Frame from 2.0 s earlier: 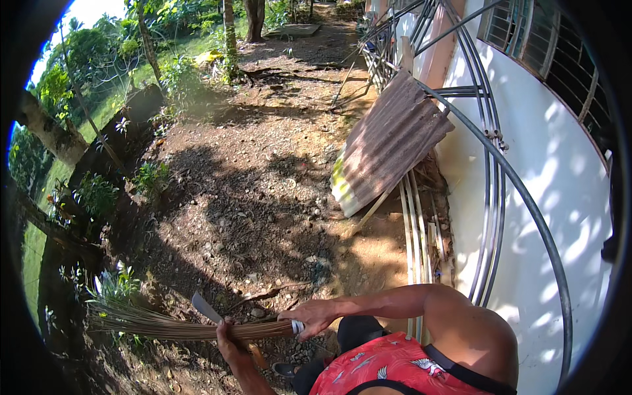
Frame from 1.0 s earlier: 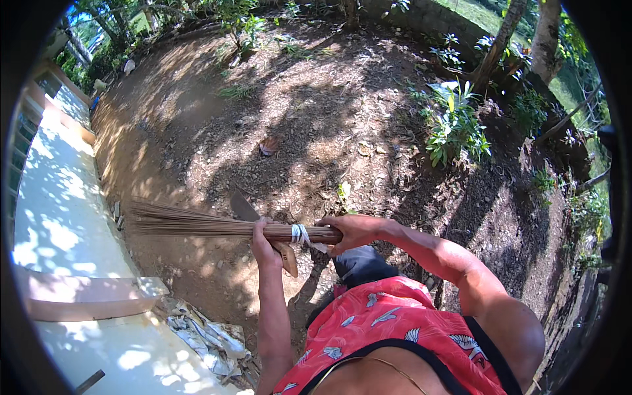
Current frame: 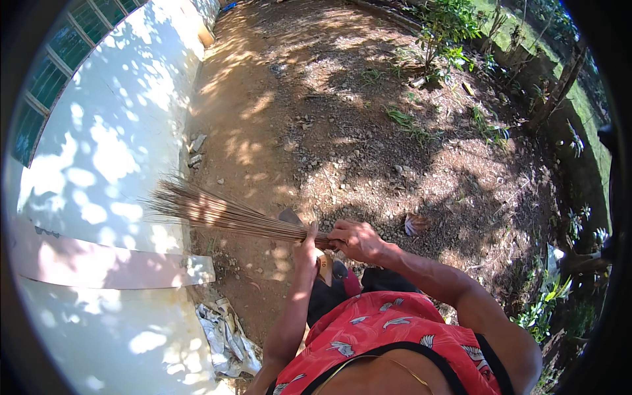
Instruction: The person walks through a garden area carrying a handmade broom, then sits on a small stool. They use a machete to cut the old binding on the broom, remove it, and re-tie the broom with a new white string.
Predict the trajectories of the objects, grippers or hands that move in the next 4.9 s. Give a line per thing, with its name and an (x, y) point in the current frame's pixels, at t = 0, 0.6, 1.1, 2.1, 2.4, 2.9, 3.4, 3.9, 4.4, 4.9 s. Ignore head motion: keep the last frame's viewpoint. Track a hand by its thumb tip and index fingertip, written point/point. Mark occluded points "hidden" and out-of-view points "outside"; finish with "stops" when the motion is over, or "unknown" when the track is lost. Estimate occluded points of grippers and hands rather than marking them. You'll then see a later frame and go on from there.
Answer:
stick broom bundle: (255, 224) (257, 107) (247, 52) (239, 21) (247, 11) outside outside outside outside outside
white binding string: (358, 236) (305, 119) hidden hidden (269, 12) outside outside outside outside outside
short knife with wooden handle: (308, 242) (281, 125) (272, 64) (252, 26) (260, 15) (274, 3) outside outside outside outside
left hand: (313, 225)/(315, 228) (285, 113)/(286, 118) (273, 53)/(274, 63) (248, 20)/(252, 25) (259, 9)/(261, 15) outside/(277, 0) outside outside outside outside
right hand: (335, 245)/(332, 238) (296, 101)/(296, 102) (289, 57)/(290, 57) (259, 19)/(261, 19) (267, 10)/(271, 11) outside outside outside outside outside

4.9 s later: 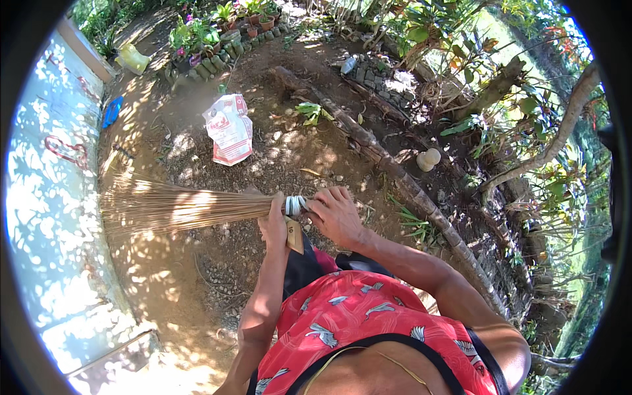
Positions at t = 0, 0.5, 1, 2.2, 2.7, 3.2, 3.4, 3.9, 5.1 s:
stick broom bundle: (227, 207) (213, 118) (210, 59) (242, 18) (266, 22) (288, 19) (287, 15) (288, 11) (209, 21)
white binding string: (294, 205) (270, 106) (258, 56) (277, 33) (294, 40) (314, 38) (310, 36) (306, 31) (238, 18)
short knife with wooden handle: (283, 219) (267, 121) (254, 66) (267, 34) (285, 49) (305, 53) (299, 51) (295, 47) (235, 28)
left hand: (278, 195)/(280, 196) (259, 102)/(258, 101) (250, 53)/(249, 56) (276, 29)/(276, 32) (296, 39)/(296, 44) (318, 34)/(315, 43) (313, 30)/(314, 38) (306, 26)/(309, 30) (235, 14)/(240, 19)
right hand: (311, 218)/(312, 206) (285, 114)/(285, 106) (264, 53)/(264, 58) (281, 30)/(278, 33) (295, 36)/(294, 39) (313, 33)/(314, 36) (313, 29)/(316, 31) (312, 20)/(312, 23) (242, 11)/(241, 16)

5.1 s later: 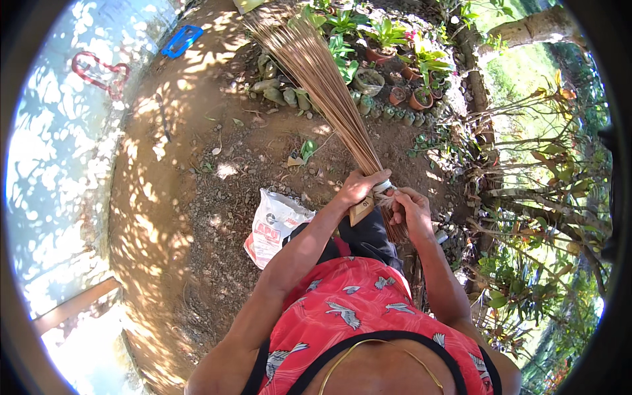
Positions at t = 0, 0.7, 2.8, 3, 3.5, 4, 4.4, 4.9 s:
stick broom bundle: (344, 123) (265, 52) (149, 4) outside outside (205, 15) (218, 35) (234, 34)
white binding string: (383, 190) (313, 88) (165, 13) (174, 7) (177, 6) (178, 38) (190, 54) (213, 56)
short knife with wooden handle: (363, 207) (302, 110) (156, 13) (164, 6) outside (181, 31) (199, 52) (199, 64)
left hand: (387, 172)/(386, 181) (310, 74)/(314, 79) (162, 4)/(166, 7) outside/(174, 1) outside (193, 25)/(189, 36) (200, 54)/(199, 58) (212, 63)/(214, 65)
right hand: (398, 192)/(390, 196) (323, 81)/(322, 89) (166, 19)/(170, 17) (177, 13)/(183, 6) (168, 12)/(179, 10) (166, 40)/(171, 44) (179, 55)/(184, 61) (206, 59)/(211, 62)

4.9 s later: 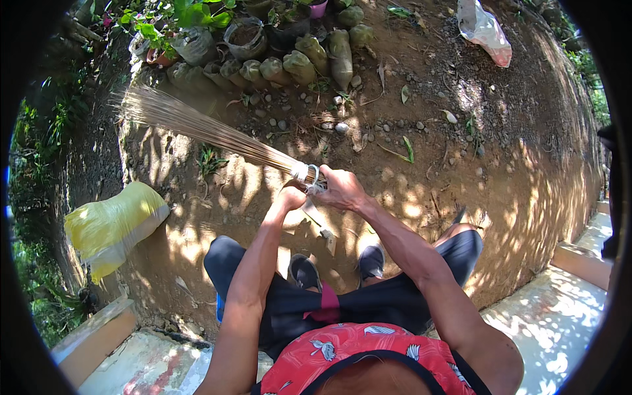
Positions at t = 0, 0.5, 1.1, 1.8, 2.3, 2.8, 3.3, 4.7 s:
stick broom bundle: (237, 143) (243, 100) (271, 103) (288, 106) (257, 109) (242, 107) (214, 100) (199, 118)
white binding string: (306, 175) (318, 149) (315, 154) (323, 152) (302, 150) (291, 146) (275, 128) (252, 123)
long dark machete: (458, 216) hidden hidden hidden hidden hidden (496, 154) (340, 190)
left hand: (309, 190)/(309, 187) (300, 119)/(302, 108) (311, 119)/(305, 114) (320, 120)/(308, 107) (293, 118)/(279, 103) (275, 115)/(265, 105) (251, 105)/(242, 94) (225, 107)/(220, 108)
right hand: (318, 189)/(324, 174) (327, 174)/(332, 140) (338, 161)/(335, 152) (374, 129)/(374, 127) (436, 243)/(438, 250) (437, 259)/(433, 263) (473, 230)/(473, 231) (377, 243)/(380, 258)

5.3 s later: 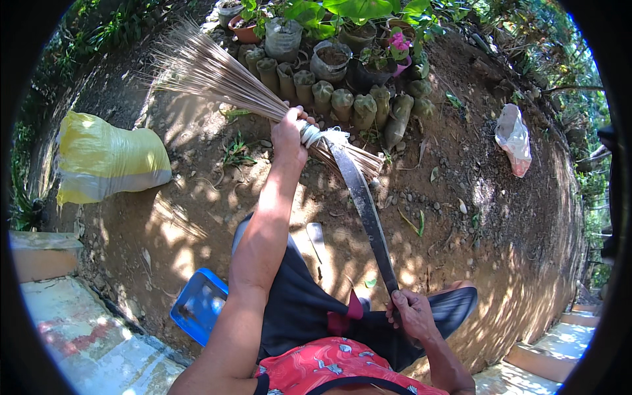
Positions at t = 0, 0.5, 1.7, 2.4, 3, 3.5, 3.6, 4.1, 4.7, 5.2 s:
stick broom bundle: (269, 105) (269, 103) (261, 99) (306, 97) (307, 111) (307, 112) (310, 112) (324, 109) (325, 112) (352, 131)
white binding string: (317, 135) (321, 131) (318, 149) (331, 158) (337, 147) (345, 146) (349, 147) (346, 171) (346, 171) (360, 174)
long dark machete: (375, 235) (371, 237) (407, 191) (387, 240) (404, 245) stops
left hand: (300, 107)/(290, 105) (304, 107)/(294, 103) (298, 117)/(288, 116) (332, 120)/(338, 103) (324, 107)/(333, 107) (335, 112)/(336, 107) (339, 112)/(334, 107) (352, 122)/(331, 113) (352, 123)/(348, 121) (372, 140)/(366, 148)
right hand: (395, 292)/(389, 308) (387, 288)/(381, 304) (404, 240)/(391, 253) (387, 220)/(393, 215) (344, 182)/(330, 187) (360, 196)/(348, 204) (363, 196)/(353, 205) (360, 204)/(351, 210) (379, 193)/(376, 192) (377, 161)/(377, 157)

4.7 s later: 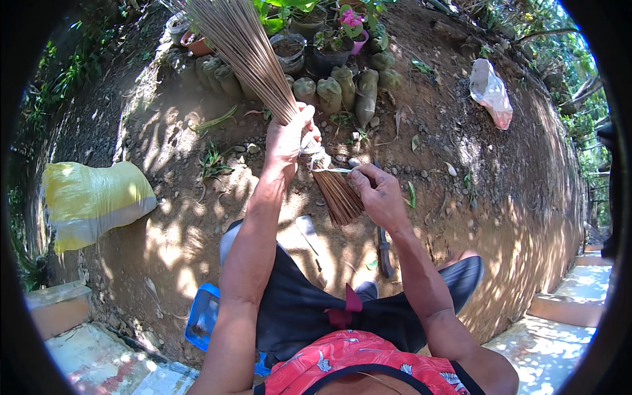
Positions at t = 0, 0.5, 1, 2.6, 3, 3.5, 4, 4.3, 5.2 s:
stick broom bundle: (282, 104) (314, 117) (296, 114) (376, 152) (417, 173) (345, 173) (346, 160) (302, 187) (303, 208)
white binding string: (316, 158) (332, 158) (326, 144) (261, 132) (339, 141) (217, 153) (126, 158) (150, 102) (212, 94)
left hand: (311, 108)/(309, 108) (336, 121)/(333, 131) (320, 116)/(318, 132) (164, 133)/(166, 140) (66, 194)/(77, 196) (224, 155)/(218, 146) (127, 157)/(128, 161) (146, 98)/(155, 101) (213, 93)/(220, 91)
right hand: (355, 173)/(353, 173) (345, 141)/(345, 137) (338, 188)/(352, 168) (475, 202)/(478, 195) (491, 213)/(494, 206) (455, 207)/(457, 199) (437, 217)/(439, 210) (352, 248)/(355, 244) (347, 245)/(351, 248)

